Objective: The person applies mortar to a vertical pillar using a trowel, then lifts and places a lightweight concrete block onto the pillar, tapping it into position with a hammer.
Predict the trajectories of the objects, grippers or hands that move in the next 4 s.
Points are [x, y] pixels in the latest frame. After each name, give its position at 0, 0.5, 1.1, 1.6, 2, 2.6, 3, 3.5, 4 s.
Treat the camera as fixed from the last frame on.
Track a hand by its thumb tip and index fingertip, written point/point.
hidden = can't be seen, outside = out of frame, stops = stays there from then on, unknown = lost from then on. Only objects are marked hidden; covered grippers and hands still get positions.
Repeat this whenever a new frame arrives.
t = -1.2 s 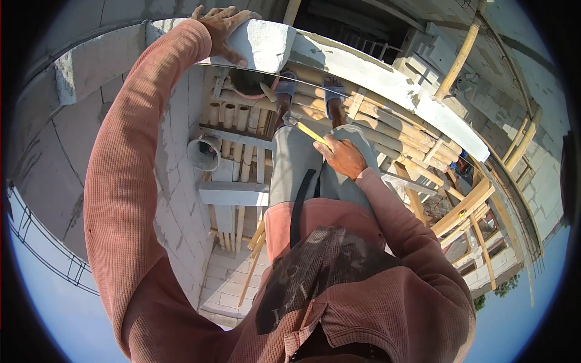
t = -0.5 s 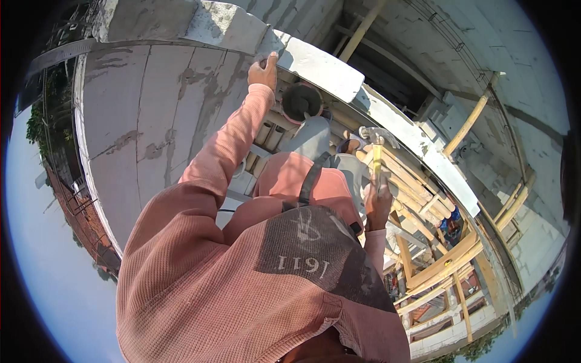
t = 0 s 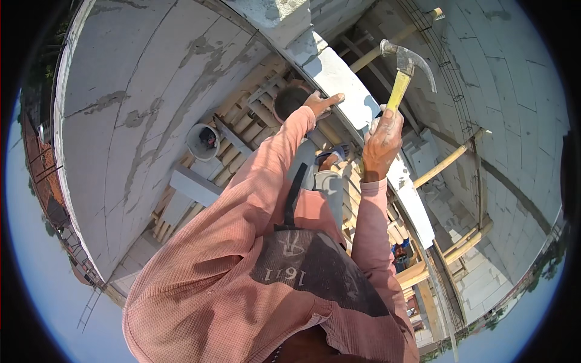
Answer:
claw hammer with yellow handle: [399, 88] [349, 92] [384, 106] [368, 137] [402, 195] [337, 209] [336, 218] [432, 137] [379, 85]
left hand: [343, 98]/[329, 96] [340, 100]/[335, 97] [338, 98]/[333, 96] [335, 96]/[331, 94] [330, 89]/[321, 92] [359, 85]/[363, 71] [356, 84]/[347, 77] [361, 77]/[353, 74] [336, 108]/[337, 69]
right hand: [386, 113]/[381, 111] [351, 110]/[355, 113] [382, 126]/[377, 127] [361, 153]/[364, 153] [387, 208]/[382, 205] [334, 219]/[329, 221] [333, 228]/[333, 231] [429, 154]/[424, 153] [372, 96]/[373, 96]

